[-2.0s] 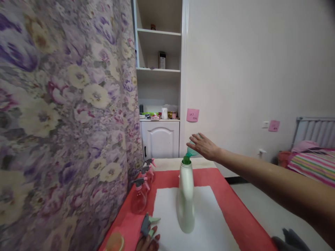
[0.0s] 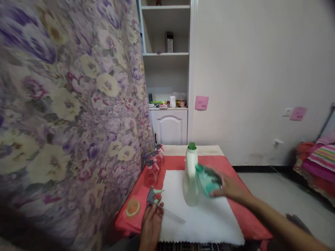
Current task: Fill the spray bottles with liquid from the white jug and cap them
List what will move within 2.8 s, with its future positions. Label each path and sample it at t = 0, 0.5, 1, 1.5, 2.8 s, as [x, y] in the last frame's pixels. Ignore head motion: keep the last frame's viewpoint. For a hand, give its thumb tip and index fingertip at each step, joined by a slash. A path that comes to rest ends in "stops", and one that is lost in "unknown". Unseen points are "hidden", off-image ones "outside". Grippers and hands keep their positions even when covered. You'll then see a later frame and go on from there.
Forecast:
green spray bottle body: [208, 181] [207, 219] [210, 224] [213, 228] [214, 230]
grey and pale green spray head: [153, 196] [153, 184] [191, 195] [197, 202] [199, 201]
left hand: [158, 204]/[155, 202] [160, 193]/[156, 188] [199, 203]/[192, 195] [210, 212]/[201, 203] [213, 210]/[203, 204]
right hand: [211, 194]/[204, 166] [212, 245]/[203, 201] [212, 250]/[206, 205] outside/[211, 210] outside/[215, 213]

